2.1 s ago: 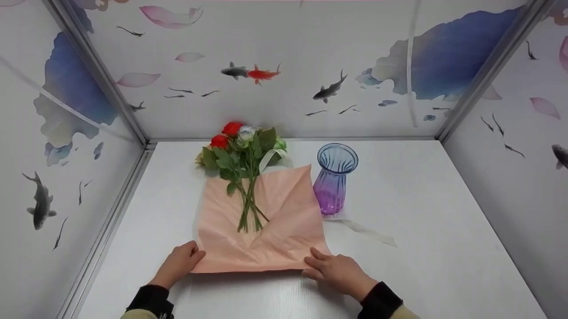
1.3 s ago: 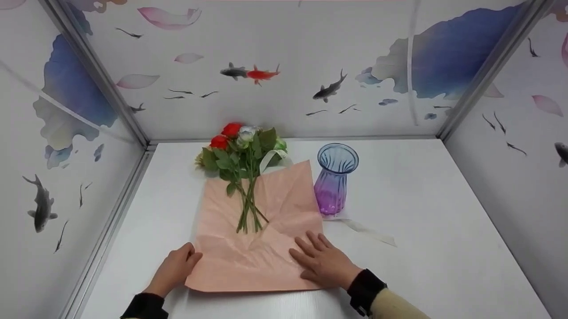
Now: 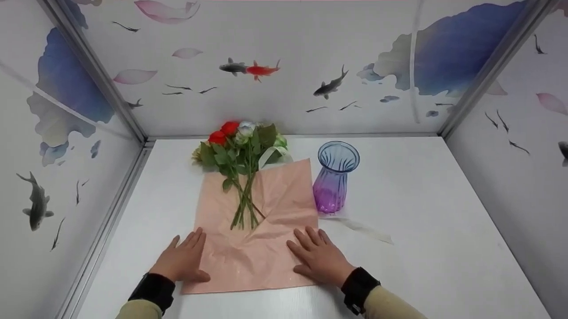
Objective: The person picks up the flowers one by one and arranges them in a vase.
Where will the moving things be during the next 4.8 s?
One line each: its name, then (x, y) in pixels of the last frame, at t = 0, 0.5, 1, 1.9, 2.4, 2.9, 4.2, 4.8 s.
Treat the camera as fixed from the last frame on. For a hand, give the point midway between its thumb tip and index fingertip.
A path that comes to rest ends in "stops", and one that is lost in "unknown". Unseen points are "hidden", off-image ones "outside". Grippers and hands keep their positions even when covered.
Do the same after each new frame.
left hand: (212, 257) (205, 251) (222, 237) (237, 224) (244, 204) (247, 200) (258, 190) (261, 187)

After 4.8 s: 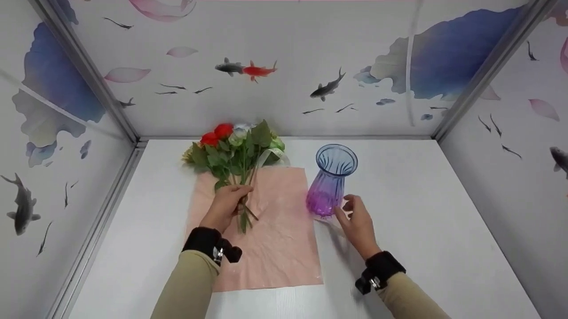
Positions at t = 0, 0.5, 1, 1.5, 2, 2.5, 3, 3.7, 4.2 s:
yellow sunflower with stem: (255, 168) (262, 165) (266, 164) (267, 163) (264, 155) (254, 139) (260, 122) (291, 94) (312, 97)
left hand: (257, 190) (269, 190) (275, 190) (277, 189) (278, 184) (285, 174) (297, 160) (324, 142) (335, 141)
right hand: (341, 204) (340, 180) (334, 178) stops

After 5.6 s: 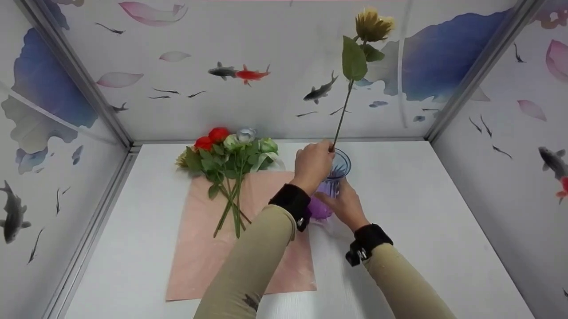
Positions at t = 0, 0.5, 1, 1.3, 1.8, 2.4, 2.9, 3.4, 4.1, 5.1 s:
yellow sunflower with stem: (346, 105) (349, 113) (357, 134) (331, 147) stops
left hand: (338, 154) (338, 158) (338, 163) (338, 164) (337, 166) (325, 167) (322, 171) (301, 170) (265, 169) (254, 181)

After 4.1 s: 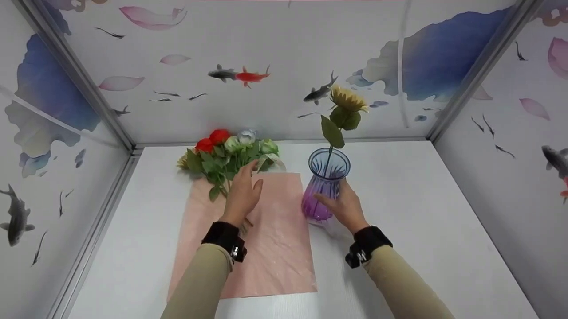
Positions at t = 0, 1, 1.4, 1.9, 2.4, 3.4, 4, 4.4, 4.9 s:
light green rose with stem: (239, 183) (239, 183) (239, 183) (239, 183) (238, 182) (241, 183) (246, 177) (248, 177) (259, 172)
left hand: (265, 171) (255, 183) (254, 187) (254, 195) (250, 197) (245, 191) (245, 196) (250, 195) (261, 188)

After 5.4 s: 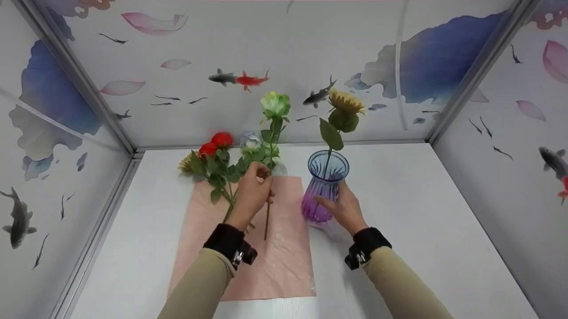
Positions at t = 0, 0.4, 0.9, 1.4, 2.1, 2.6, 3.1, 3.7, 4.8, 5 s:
light green rose with stem: (271, 161) (282, 148) (283, 126) (281, 106) (298, 107) (320, 121) (342, 138) (344, 146) (344, 154) (345, 159)
left hand: (276, 175) (289, 159) (292, 141) (296, 125) (310, 129) (325, 141) (339, 152) (341, 159) (338, 168) (339, 168)

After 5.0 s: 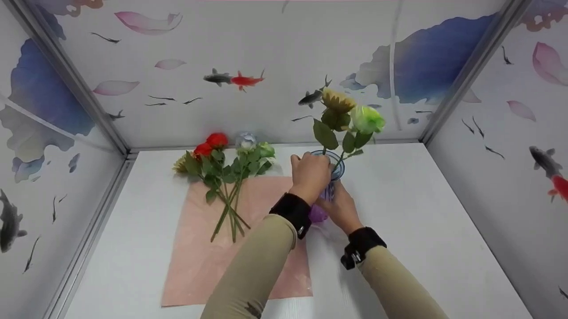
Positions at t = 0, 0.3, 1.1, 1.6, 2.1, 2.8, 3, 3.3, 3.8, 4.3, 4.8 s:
left hand: (334, 168) (334, 166) (316, 158) (300, 159) (282, 161) (265, 164) (259, 165) (252, 167) (246, 173) (246, 182) (251, 191)

